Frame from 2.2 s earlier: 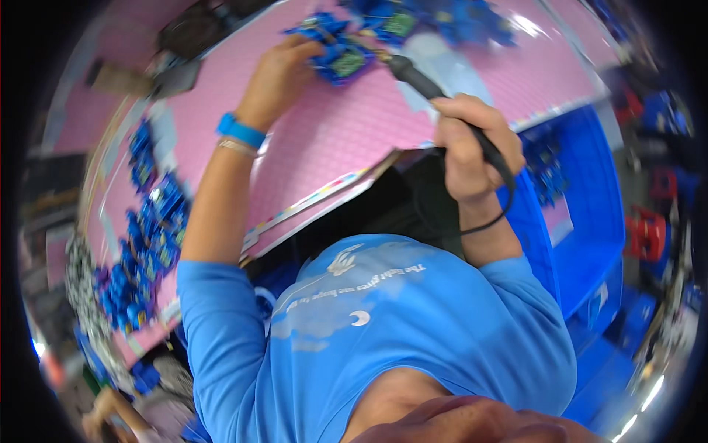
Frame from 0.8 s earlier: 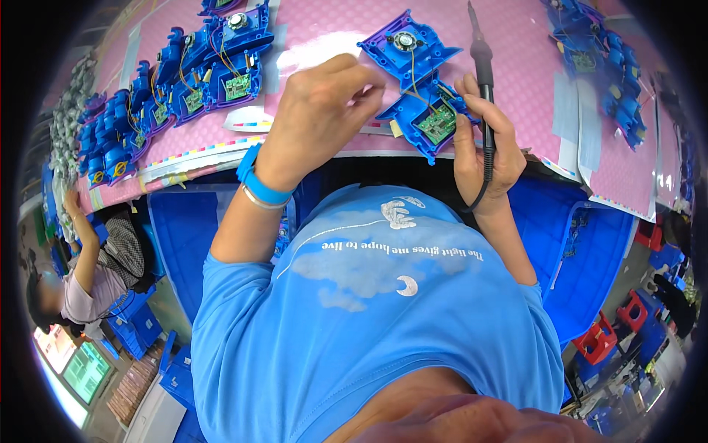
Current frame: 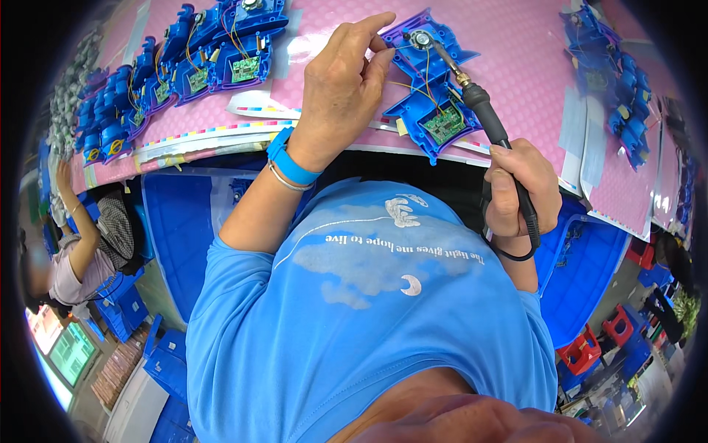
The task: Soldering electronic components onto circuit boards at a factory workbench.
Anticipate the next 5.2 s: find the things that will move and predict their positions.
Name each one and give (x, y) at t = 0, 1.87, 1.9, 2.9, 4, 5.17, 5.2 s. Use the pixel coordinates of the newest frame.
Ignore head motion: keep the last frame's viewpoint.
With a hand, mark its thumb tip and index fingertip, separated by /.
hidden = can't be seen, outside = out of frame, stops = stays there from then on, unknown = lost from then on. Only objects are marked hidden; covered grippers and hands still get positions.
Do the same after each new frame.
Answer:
black soldering iron: (489, 120) (474, 104) (474, 104) (490, 98) (480, 103) stops
thin silver solder wire: (396, 48) (389, 48) (388, 48) (380, 58) (390, 72) stops
left hand: (387, 55)/(394, 23) (379, 52)/(383, 7) (379, 52)/(383, 7) (383, 52)/(384, 46) (388, 69)/(390, 58) stops
right hand: (489, 166)/(497, 149) (481, 140)/(480, 120) (481, 139)/(480, 120) (502, 145)/(500, 120) (488, 143)/(487, 124) (494, 150)/(495, 127) (495, 150)/(496, 128)

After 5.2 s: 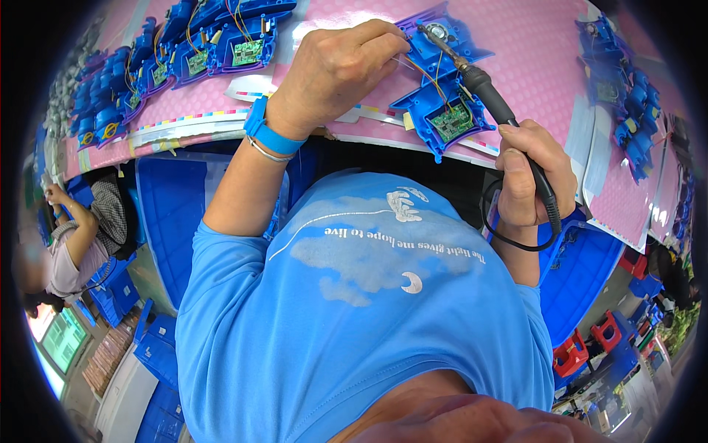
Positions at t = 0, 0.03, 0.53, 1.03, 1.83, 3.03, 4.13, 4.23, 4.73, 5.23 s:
black soldering iron: (494, 104) (495, 104) (505, 109) (502, 113) (505, 111) (560, 141) (631, 179) (640, 196) (660, 168) (647, 133)
blue toy housing with circuit board: (442, 82) (442, 82) (442, 82) (442, 82) (442, 82) (425, 6) outside outside stops
blue toy housing with circuit board: hidden hidden hidden hidden hidden hidden (631, 100) (631, 100) (624, 86) (589, 73)
pile of blue toy housings: (622, 91) (622, 91) (622, 91) (622, 91) (622, 91) (622, 91) (622, 91) (622, 91) (611, 104) (588, 91)
thin silver solder wire: (400, 62) (401, 62) (416, 75) (425, 78) (425, 73) hidden (464, 84) (470, 72) (482, 50) (451, 72)
left hand: (398, 58)/(401, 48) (398, 58)/(400, 48) (409, 74)/(412, 61) (415, 68)/(423, 56) (413, 67)/(416, 56) outside unknown
right hand: (502, 152)/(505, 130) (503, 153)/(506, 130) (513, 162)/(516, 140) (511, 162)/(513, 140) (514, 161)/(516, 139) (563, 185)/(569, 160) (622, 189)/(629, 176) (638, 195)/(643, 184) (655, 157)/(662, 156) (631, 128)/(643, 119)

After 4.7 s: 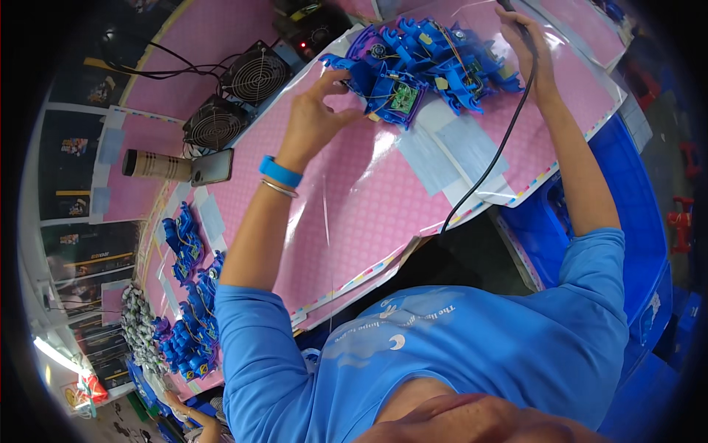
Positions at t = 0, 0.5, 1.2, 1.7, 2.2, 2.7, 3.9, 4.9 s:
black soldering iron: (520, 28) (463, 44) (399, 148) (336, 229) (311, 263) (267, 273) (324, 276) (319, 278)
blue toy housing with circuit board: (378, 86) (358, 132) (314, 227) (306, 244) (285, 288) (257, 307) (282, 297) (282, 297)
pile of blue toy housings: (448, 61) (420, 92) (374, 163) (369, 156) stops
thin silver solder wire: (325, 205) (332, 235) (311, 331) (315, 336) (310, 369) (305, 358) (325, 344) (327, 343)
left hand: (362, 115)/(353, 80) (358, 158)/(356, 121) (307, 224)/(304, 201) (311, 230)/(316, 215) (297, 287)/(274, 264) (313, 299)/(273, 260) (283, 285)/(277, 289) (285, 281)/(279, 283)
right hand: (506, 31)/(507, 16) (451, 71)/(449, 40) (403, 222)/(401, 193) (351, 281)/(338, 260) (336, 307)/(316, 295) (292, 309)/(278, 297) (356, 303)/(341, 292) (350, 302)/(334, 293)

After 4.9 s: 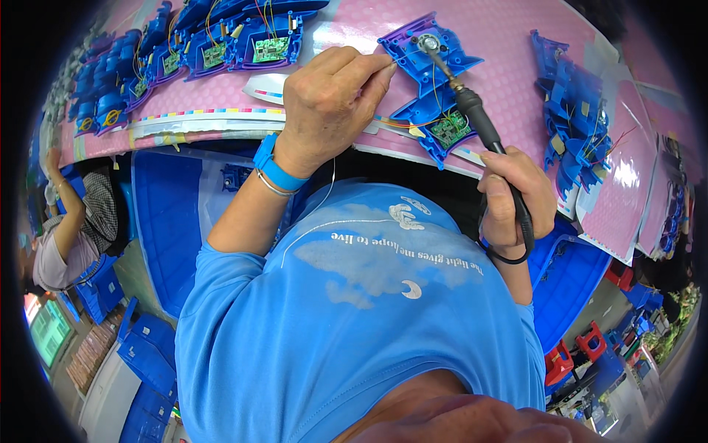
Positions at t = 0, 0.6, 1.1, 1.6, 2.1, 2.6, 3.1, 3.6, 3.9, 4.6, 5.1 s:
black soldering iron: (483, 125) (477, 116) (473, 112) (480, 112) (485, 113) (479, 113) (477, 109) (478, 111) (482, 113) (495, 122) (488, 117)
thin silver solder wire: (333, 177) (328, 174) (331, 172) (315, 190) (317, 195) (328, 162) (327, 162) (327, 162) (327, 162) (330, 167) (333, 158)
left hand: (389, 71)/(385, 65) (379, 68)/(373, 65) (384, 66)/(379, 63) (377, 102)/(380, 93) (373, 115)/(401, 103) (385, 81)/(392, 66) (382, 78)/(387, 68) (382, 82)/(391, 66) (382, 78)/(393, 64) (389, 89)/(408, 75) (400, 84)/(409, 67)
right hand: (485, 178)/(488, 155) (487, 164)/(487, 144) (487, 159)/(484, 138) (498, 160)/(493, 134) (500, 165)/(496, 143) (493, 160)/(491, 138) (491, 155)/(488, 134) (492, 157)/(490, 135) (496, 161)/(492, 139) (512, 175)/(509, 148) (501, 164)/(498, 142)

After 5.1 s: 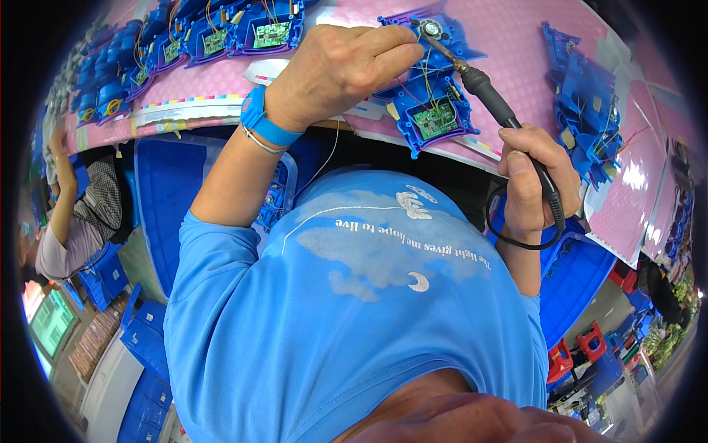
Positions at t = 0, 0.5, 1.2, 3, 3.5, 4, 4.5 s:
black soldering iron: (497, 106) (505, 106) (513, 108) (619, 182) (621, 176) (498, 112) (513, 104)
blue toy housing with circuit board: hidden hidden hidden (589, 128) (588, 123) (466, 87) (447, 90)
thin silver solder wire: (335, 144) (336, 141) (323, 145) (480, 120) (481, 116) (361, 159) (363, 156)
left hand: (406, 70)/(415, 53) (406, 68)/(414, 53) (386, 72)/(390, 50) (570, 98)/(583, 101) (581, 80)/(595, 82) (422, 85)/(438, 73) (389, 68)/(400, 33)
right hand: (509, 155)/(506, 132) (519, 164)/(516, 139) (527, 166)/(523, 143) (564, 156)/(602, 170) (567, 150)/(607, 167) (450, 151)/(478, 143) (434, 163)/(489, 131)

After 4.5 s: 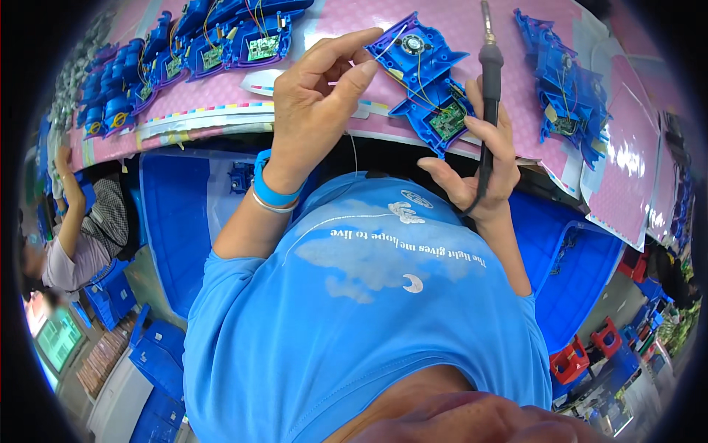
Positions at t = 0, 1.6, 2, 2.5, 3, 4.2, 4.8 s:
black soldering iron: (491, 89) (483, 119) (466, 106) (465, 106) (469, 105) (472, 106) (480, 109)
thin silver solder wire: (354, 153) (328, 161) (328, 159) (327, 158) (394, 85) (394, 83) (394, 78)
left hand: (371, 69)/(378, 36) (365, 74)/(363, 31) unknown
right hand: (424, 155)/(471, 116) (501, 173)/(499, 150) (490, 153)/(484, 123) (487, 155)/(482, 130) (491, 156)/(487, 131) (494, 157)/(490, 131) (501, 165)/(497, 138)

